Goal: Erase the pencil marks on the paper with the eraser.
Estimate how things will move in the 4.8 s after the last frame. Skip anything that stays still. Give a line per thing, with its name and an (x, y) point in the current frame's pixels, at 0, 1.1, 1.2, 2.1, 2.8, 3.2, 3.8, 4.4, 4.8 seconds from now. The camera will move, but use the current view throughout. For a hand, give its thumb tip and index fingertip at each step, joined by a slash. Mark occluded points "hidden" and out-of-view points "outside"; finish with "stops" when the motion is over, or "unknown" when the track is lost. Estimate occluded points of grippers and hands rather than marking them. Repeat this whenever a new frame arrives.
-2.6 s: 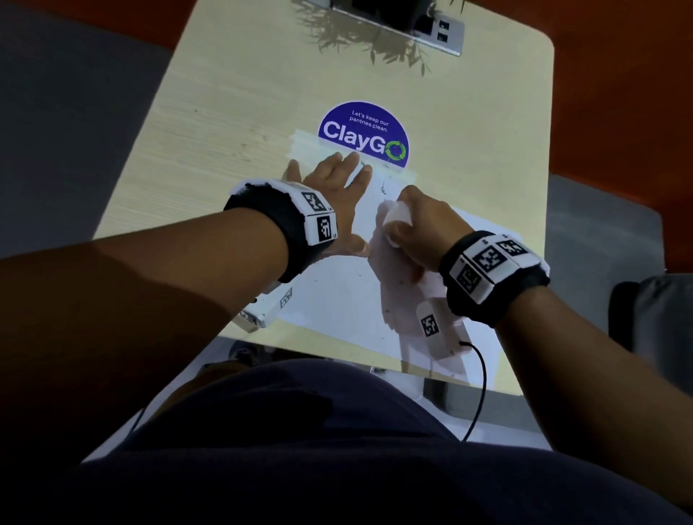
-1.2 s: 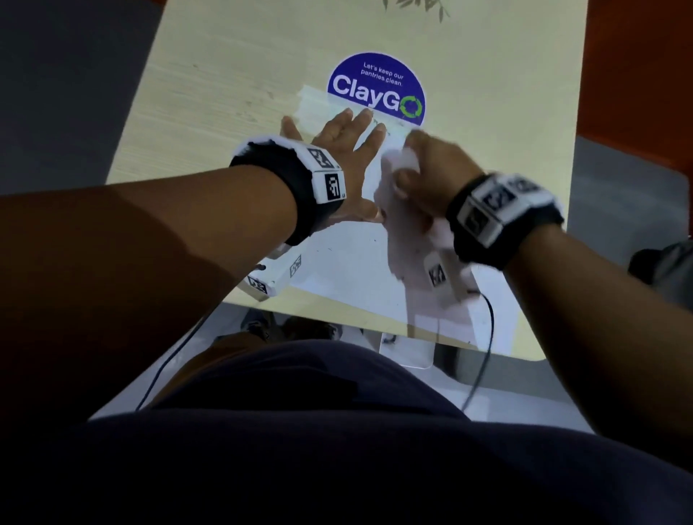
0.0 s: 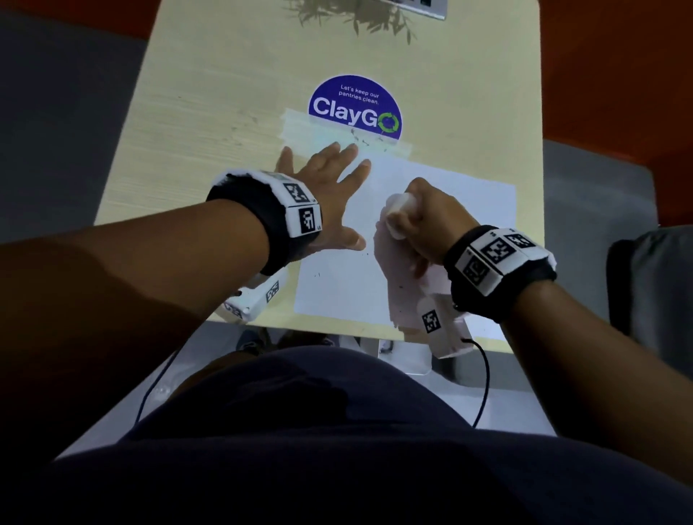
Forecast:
white eraser: (398, 210) (382, 201) (396, 171) (394, 186) (407, 185) (373, 211) (363, 204) (349, 201) (356, 173)
left hand: (364, 238)/(364, 157) (363, 239)/(372, 164) (366, 239)/(373, 164) (366, 240)/(373, 164) (364, 249)/(371, 168) (363, 246)/(365, 162) (338, 248)/(343, 157) stops
right hand: (394, 217)/(401, 208) (381, 198)/(385, 190) (390, 175)/(396, 160) (393, 188)/(397, 181) (403, 192)/(404, 181) (381, 213)/(385, 203) (362, 201)/(365, 195) (347, 200)/(350, 193) (350, 181)/(354, 162)

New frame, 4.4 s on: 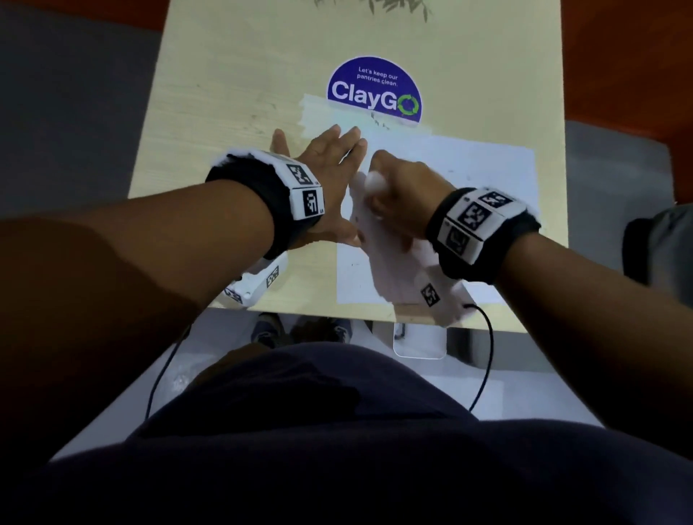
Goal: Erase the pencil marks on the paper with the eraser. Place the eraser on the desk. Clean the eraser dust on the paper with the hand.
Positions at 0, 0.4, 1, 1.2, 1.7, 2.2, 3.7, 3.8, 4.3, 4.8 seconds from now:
white eraser: (372, 186) (378, 158) (400, 163) (387, 191) (452, 185) (499, 58) (472, 74) stops
dark eraser dust: hidden hidden hidden hidden hidden hidden (474, 208) (462, 177) (499, 194) (494, 188)
left hand: (363, 237)/(361, 138) (363, 237)/(360, 139) (363, 239)/(360, 140) (361, 239)/(361, 138) (363, 231)/(364, 129) (357, 198)/(337, 208) (333, 265)/(339, 165) (332, 266)/(340, 165) (331, 265)/(337, 162) (326, 266)/(335, 165)
right hand: (372, 186)/(374, 178) (374, 166)/(376, 147) (395, 169)/(400, 158) (397, 196)/(404, 189) (458, 199)/(463, 187) (492, 61)/(493, 65) (347, 253)/(371, 201) (414, 239)/(448, 204) (400, 184)/(434, 159) (360, 153)/(396, 127)

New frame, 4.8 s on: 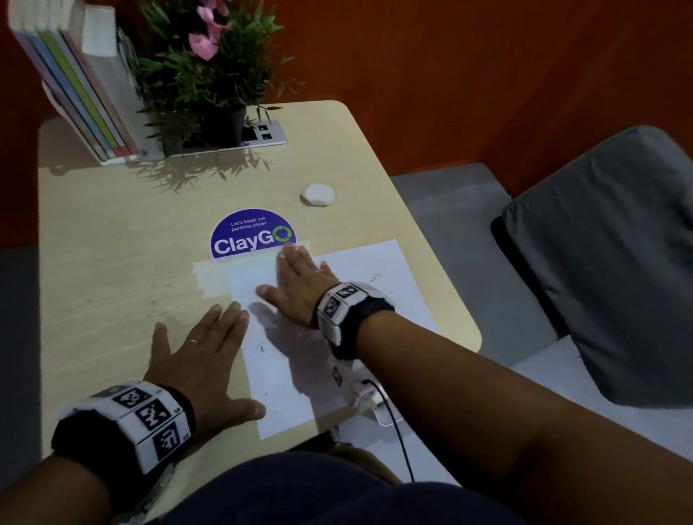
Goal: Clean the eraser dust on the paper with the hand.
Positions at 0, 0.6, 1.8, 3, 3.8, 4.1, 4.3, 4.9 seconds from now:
white sheet of paper: (330, 331) (330, 331) (330, 331) (330, 331) (336, 333) (325, 335) (321, 336) (315, 334)
dark eraser dust: (370, 273) (372, 258) (380, 287) stops
left hand: (270, 402)/(242, 309) (274, 396)/(238, 302) (256, 321)/(236, 290) (253, 305)/(249, 269) (244, 333)/(250, 327) (238, 331)/(242, 321) (228, 335)/(243, 314) (227, 328)/(240, 314)
right hand: (259, 291)/(281, 254) (347, 307)/(372, 272) (381, 359)/(391, 309) (377, 360)/(389, 309) (333, 378)/(335, 316) (329, 371)/(338, 312) (291, 378)/(303, 316) (244, 436)/(248, 365)

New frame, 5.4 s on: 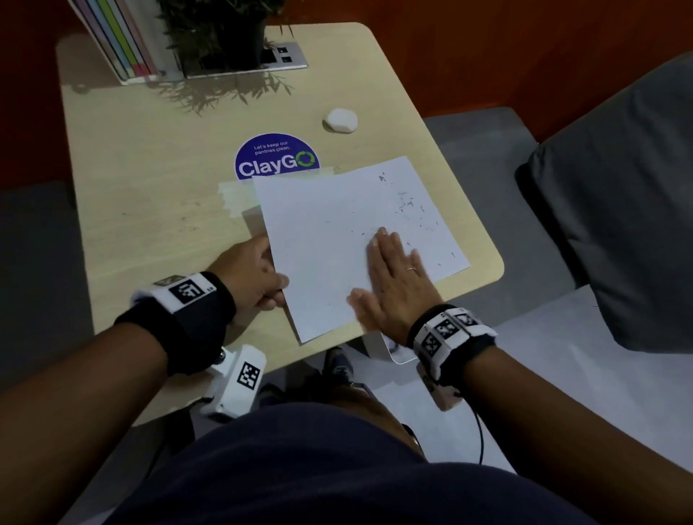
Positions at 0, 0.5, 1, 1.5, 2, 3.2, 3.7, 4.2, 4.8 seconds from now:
white sheet of paper: (352, 244) (338, 245) (330, 256) (316, 260) (314, 260) (304, 254) (301, 253) (298, 244) (289, 241)
dark eraser dust: (408, 203) (408, 203) (391, 210) (432, 217) stops
left hand: (284, 280)/(290, 250) (271, 281)/(280, 257) (251, 284)/(263, 265) (232, 286)/(239, 275) (225, 286)/(214, 286) (215, 283)/(209, 281) (212, 282)/(196, 287) (203, 278)/(190, 284) (195, 277)/(182, 283)
right hand: (356, 289)/(372, 244) (410, 264)/(432, 227) (338, 262)/(351, 217) (314, 256)/(325, 213) (324, 249)/(337, 210) (299, 294)/(308, 244) (304, 267)/(314, 221) (296, 305)/(304, 255) (345, 259)/(362, 219)

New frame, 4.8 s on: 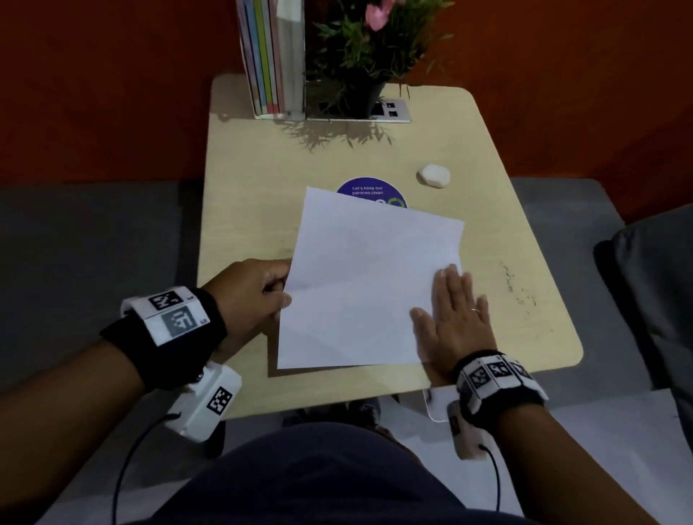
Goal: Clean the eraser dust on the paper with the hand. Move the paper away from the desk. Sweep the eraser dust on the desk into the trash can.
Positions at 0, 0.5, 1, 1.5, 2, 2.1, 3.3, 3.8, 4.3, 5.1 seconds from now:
white sheet of paper: (374, 281) (377, 272) (324, 195) (313, 203) (267, 165) stops
dark eraser dust: (518, 288) (518, 288) (518, 288) (518, 288) (518, 288) (518, 288) hidden (476, 262) (511, 278) (516, 294)
left hand: (286, 296)/(275, 299) (281, 283)/(270, 288) (228, 198)/(230, 198) (229, 195)/(242, 168) (229, 216)/(227, 200) (229, 215)/(233, 197) (434, 320)/(427, 266) (463, 286)/(447, 233) (493, 321)/(469, 259) (428, 401)/(374, 343)
right hand: (420, 309)/(441, 272) (408, 346)/(429, 303) (284, 358)/(300, 294) (225, 330)/(234, 267) (310, 282)/(335, 235) (321, 279)/(345, 232) (434, 232)/(441, 197) (487, 279)/(483, 234) (536, 330)/(513, 282) (543, 398)/(554, 372)

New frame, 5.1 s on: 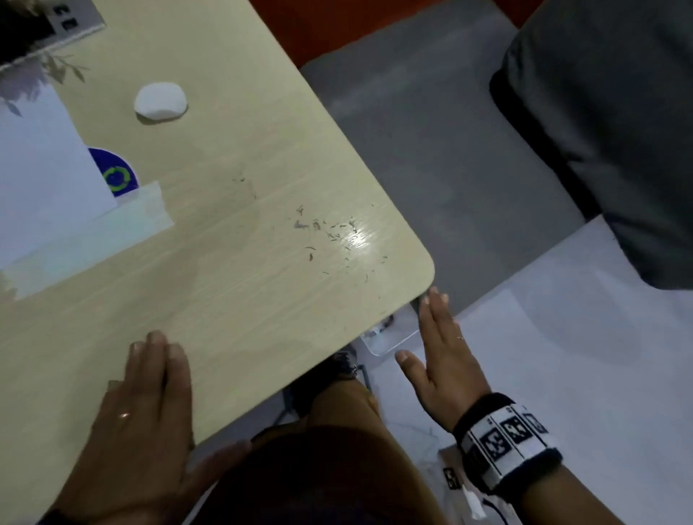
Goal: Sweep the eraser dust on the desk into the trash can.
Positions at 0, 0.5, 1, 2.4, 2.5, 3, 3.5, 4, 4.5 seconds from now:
small translucent trash can: (390, 330) (389, 320) (383, 341) (396, 341) (398, 341) (405, 343) (410, 341) (396, 345) (398, 346)
dark eraser dust: (328, 233) (328, 233) (328, 233) (369, 255) (382, 283) (409, 287) (390, 291) (369, 294) (390, 306)
right hand: (400, 349)/(425, 295) (393, 337)/(404, 347) (402, 355)/(400, 362) (467, 314)/(465, 324) (470, 315)/(465, 325) (473, 315)/(464, 322) (471, 314)/(464, 322) (458, 315)/(449, 324) (460, 315)/(452, 323)

